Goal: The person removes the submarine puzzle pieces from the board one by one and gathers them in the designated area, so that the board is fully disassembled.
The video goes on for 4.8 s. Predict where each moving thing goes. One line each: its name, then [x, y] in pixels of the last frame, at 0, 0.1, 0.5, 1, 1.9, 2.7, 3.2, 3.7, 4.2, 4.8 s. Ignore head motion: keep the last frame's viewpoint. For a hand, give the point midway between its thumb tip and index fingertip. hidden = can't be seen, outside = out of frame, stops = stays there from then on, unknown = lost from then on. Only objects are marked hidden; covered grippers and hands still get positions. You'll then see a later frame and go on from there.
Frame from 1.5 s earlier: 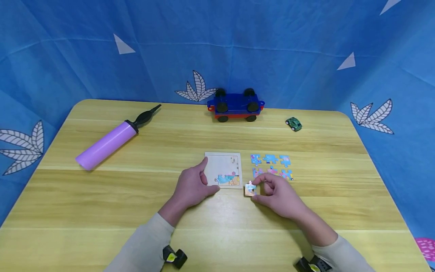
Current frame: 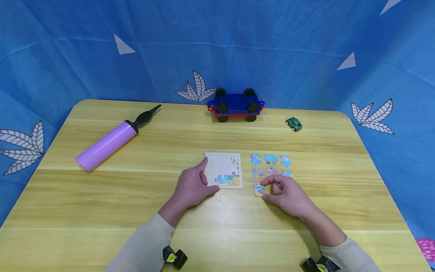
light blue edge puzzle piece: [224, 180] [224, 180] [224, 180] [224, 180] [223, 179] [224, 179] [223, 179] [222, 180] [226, 180] [242, 182]
right hand: [262, 191] [260, 189] [249, 182] [233, 179] [228, 179] [229, 178] [227, 179] [226, 182] [230, 181] [246, 184]

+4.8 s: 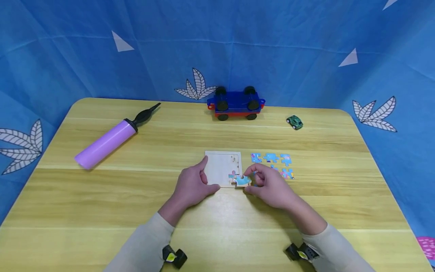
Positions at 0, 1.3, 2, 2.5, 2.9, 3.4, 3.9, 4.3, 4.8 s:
light blue edge puzzle piece: [242, 181] [276, 190] stops
right hand: [246, 183] [279, 190] [279, 191] [274, 187] [259, 183] [241, 179] [237, 178] [234, 176] [233, 176]

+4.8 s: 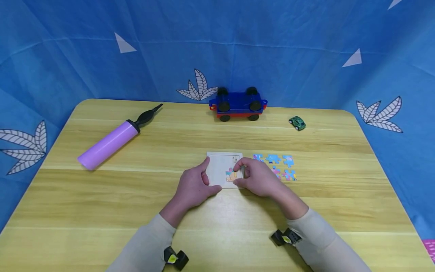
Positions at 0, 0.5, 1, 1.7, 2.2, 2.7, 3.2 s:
orange and blue corner puzzle piece: [232, 176] [232, 177] [239, 180] [259, 187] [274, 191] [286, 192] [293, 192]
right hand: [235, 177] [236, 178] [244, 181] [264, 188] [278, 191] [290, 192] [296, 192]

